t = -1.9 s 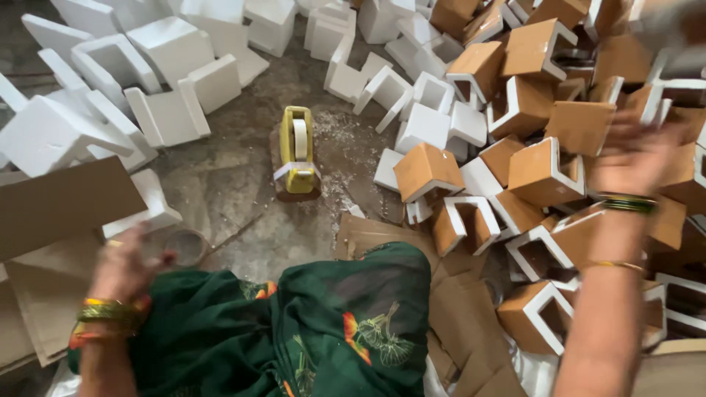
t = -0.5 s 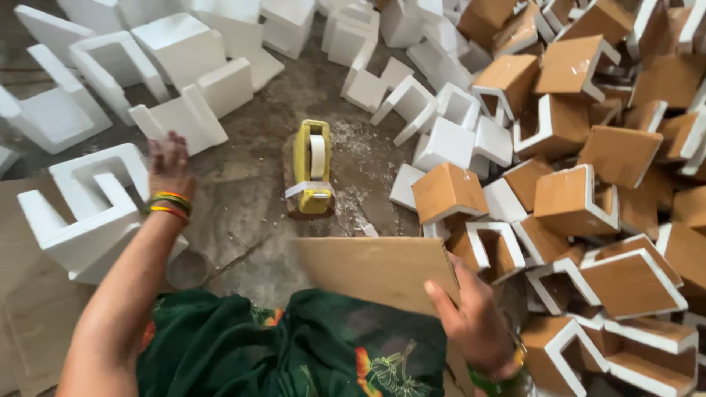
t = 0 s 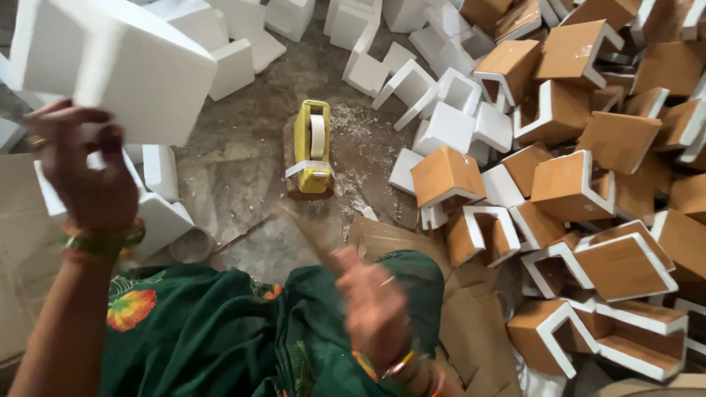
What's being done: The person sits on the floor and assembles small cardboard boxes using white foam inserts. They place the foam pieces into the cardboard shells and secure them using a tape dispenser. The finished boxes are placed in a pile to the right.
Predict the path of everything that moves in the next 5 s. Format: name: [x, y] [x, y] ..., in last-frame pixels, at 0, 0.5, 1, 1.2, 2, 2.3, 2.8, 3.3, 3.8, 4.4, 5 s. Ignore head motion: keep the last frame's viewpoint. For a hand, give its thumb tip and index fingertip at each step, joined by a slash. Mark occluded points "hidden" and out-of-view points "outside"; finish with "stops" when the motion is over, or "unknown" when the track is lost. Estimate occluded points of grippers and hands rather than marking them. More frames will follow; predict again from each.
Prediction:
white U-shaped foam insert: [116, 68] [312, 202] [321, 234] [351, 228] [315, 236] [312, 236] [310, 247] [324, 255] [305, 243] [306, 223] [307, 241]
long tan cardboard sheet: [314, 240] [299, 256] [299, 256] [303, 246] [341, 235] [343, 225] [335, 220] [332, 214] [321, 217] [282, 263] [292, 309]
left hand: [109, 134]/[104, 125] [289, 258]/[295, 250] [296, 269]/[291, 244] [263, 255]/[229, 232] [273, 247]/[277, 243] [284, 262]/[272, 232] [302, 281]/[303, 270] [311, 280]/[310, 277] [306, 266]/[306, 263] [261, 207]/[239, 183] [299, 232]/[293, 211]
right hand: [353, 284]/[350, 258] [335, 286]/[350, 239] [311, 270]/[323, 252] [326, 257]/[342, 246] [286, 269]/[290, 245] [290, 274]/[294, 251] [336, 263]/[322, 257] [348, 204]/[359, 192] [319, 213]/[318, 212] [329, 208]/[336, 194] [313, 231]/[336, 195]

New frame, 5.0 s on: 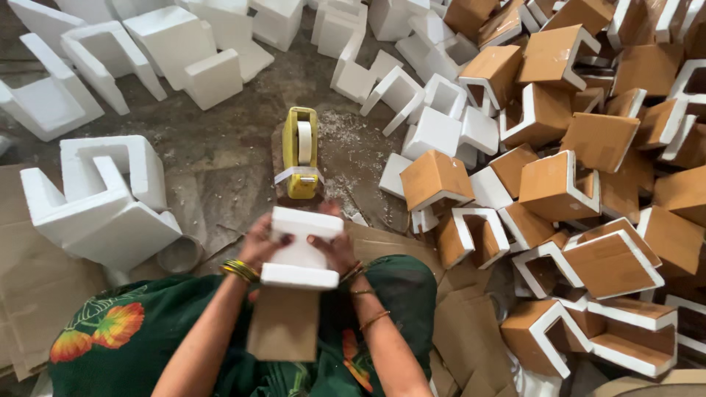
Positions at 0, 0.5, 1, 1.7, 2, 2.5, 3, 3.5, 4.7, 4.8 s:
white U-shaped foam insert: [302, 247] [304, 236] [300, 231] [300, 215] [303, 217] [298, 225] [294, 224] [296, 226] [288, 227] [292, 230]
long tan cardboard sheet: [286, 314] [289, 304] [280, 275] [294, 280] [296, 281] [301, 259] [304, 257] stops
orange-brown cardboard liner sheet: hidden hidden hidden hidden hidden hidden hidden hidden [483, 372] [489, 345]
left hand: [293, 237]/[288, 217] [285, 228]/[271, 213] [275, 244]/[273, 249] [292, 249]/[296, 232] [294, 252]/[297, 234] [306, 261]/[301, 230] [296, 250]/[302, 236] stops
right hand: [307, 236]/[330, 200] [303, 231]/[310, 219] [306, 222]/[313, 208] [300, 220]/[311, 198] [338, 262]/[329, 253] [313, 266]/[319, 261] [465, 275]/[477, 272] [478, 327]/[484, 323] [477, 356]/[498, 348] [505, 346]/[515, 336]

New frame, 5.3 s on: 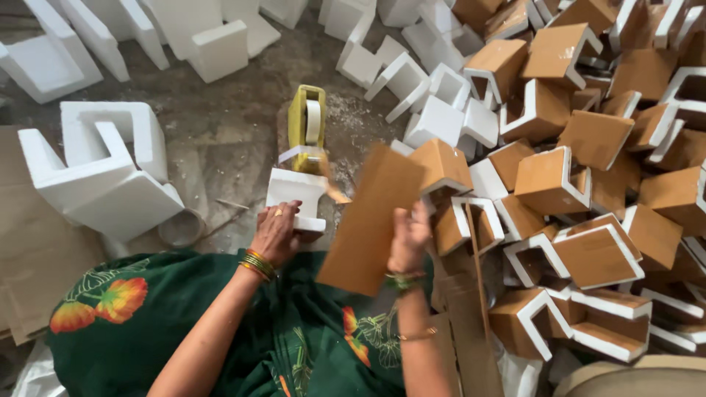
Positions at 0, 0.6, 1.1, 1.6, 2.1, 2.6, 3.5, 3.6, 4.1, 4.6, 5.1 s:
white U-shaped foam insert: [296, 200] [269, 189] [269, 189] [269, 189] [269, 189] [269, 189] [269, 189] [269, 189] [311, 217] [312, 196] [314, 190]
long tan cardboard sheet: [306, 236] [299, 255] [294, 271] [294, 271] [294, 271] [294, 271] [294, 271] [294, 271] [294, 271] [294, 271] [298, 262]
orange-brown cardboard liner sheet: [371, 218] [311, 208] [312, 209] [306, 201] [304, 197] [305, 193] [304, 206] [305, 206] [304, 212] stops
short brown cardboard scrap: [331, 182] [260, 187] [203, 202] stops
left hand: [294, 233]/[298, 206] [266, 194]/[262, 188] [287, 209]/[264, 190] [285, 193]/[283, 199] [284, 189]/[278, 195] [280, 190]/[281, 185] [274, 187]/[287, 194] [273, 191]/[287, 191] [286, 209]/[279, 206] [278, 205]/[269, 198] [285, 209]/[273, 182]
right hand: [402, 209]/[410, 197] [330, 196]/[341, 178] [330, 192]/[340, 176] [320, 183]/[330, 177] [315, 194]/[320, 194] [312, 195]/[313, 195] [320, 203]/[314, 194] [322, 203]/[315, 197] [308, 221]/[315, 217] [304, 213]/[316, 205] [304, 218]/[306, 204]

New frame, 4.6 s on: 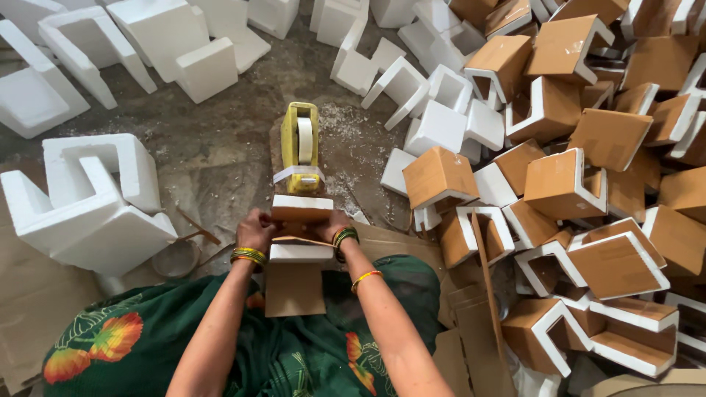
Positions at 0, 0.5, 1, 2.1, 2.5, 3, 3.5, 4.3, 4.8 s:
white U-shaped foam insert: [301, 232] [304, 224] [297, 224] [304, 243] [320, 244] [319, 249] [325, 255] [309, 276] [309, 269]
long tan cardboard sheet: [295, 288] [298, 288] [296, 288] [293, 296] [300, 295] [292, 299] [289, 303] [288, 313] [285, 310]
left hand: [277, 224]/[268, 217] [285, 228]/[271, 200] [289, 224]/[273, 198] [294, 208]/[274, 180] [290, 205]/[281, 190] [280, 207]/[285, 200] [296, 222]/[303, 203] [296, 224]/[298, 206] [298, 229]/[296, 203]
right hand: [305, 229]/[317, 219] [305, 233]/[307, 219] [285, 268]/[302, 243] [281, 266]/[283, 251] [318, 215]/[327, 190] [310, 216]/[317, 198] [315, 224]/[314, 199] [313, 243]/[311, 237] [307, 228]/[302, 227]

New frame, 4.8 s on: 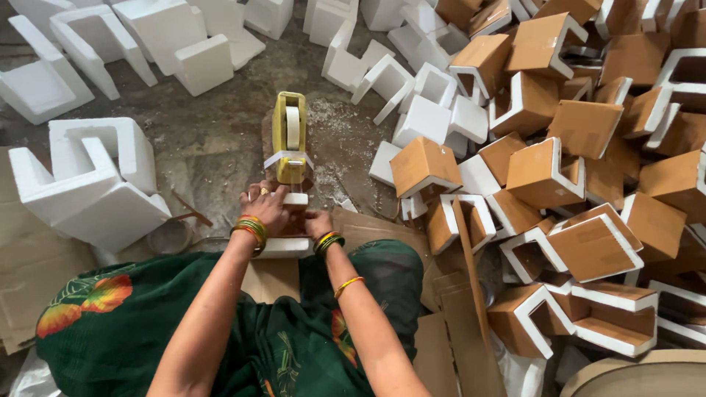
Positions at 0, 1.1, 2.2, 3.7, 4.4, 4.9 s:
long tan cardboard sheet: [270, 279] [276, 279] [275, 279] [282, 282] [262, 277] [263, 245]
orange-brown cardboard liner sheet: [292, 222] [297, 222] [287, 226] [293, 229] [294, 224] [288, 236]
left hand: [287, 212]/[285, 188] [277, 199]/[277, 188] [268, 207]/[273, 193] [283, 211]/[270, 185] [270, 222]/[260, 219] [272, 228]/[257, 199]
right hand: [298, 216]/[293, 214] [297, 210]/[297, 198] [297, 153]/[300, 160] [284, 196]/[297, 193] [291, 212]/[302, 203] [298, 217]/[313, 218]

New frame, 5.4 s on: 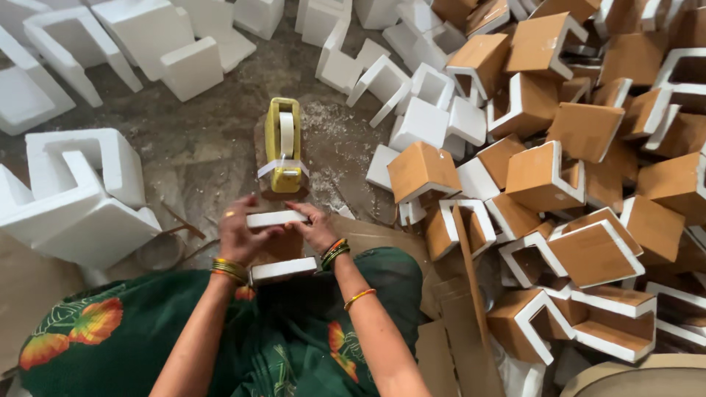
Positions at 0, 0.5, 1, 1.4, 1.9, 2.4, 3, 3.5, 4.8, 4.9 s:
white U-shaped foam insert: [280, 244] [277, 242] [279, 237] [279, 239] [284, 242] [284, 243] [300, 242] [290, 241] stops
orange-brown cardboard liner sheet: [280, 244] [277, 242] [284, 236] [281, 238] [291, 241] [291, 243] [311, 241] [290, 240] [282, 239] [282, 240]
left hand: [275, 229]/[252, 202] [263, 215]/[269, 206] [273, 221]/[279, 207] [274, 225]/[276, 206] [286, 233]/[274, 207] [285, 230]/[272, 207] [297, 225]/[298, 204] [277, 224]/[278, 207] stops
right hand: [288, 223]/[287, 203] [283, 220]/[284, 202] [284, 153]/[283, 164] [295, 241]/[293, 236] [295, 232]/[295, 229] [284, 204]/[286, 206] [315, 237]/[316, 217] [323, 217]/[322, 214] [291, 233]/[295, 230] [299, 226]/[300, 226]

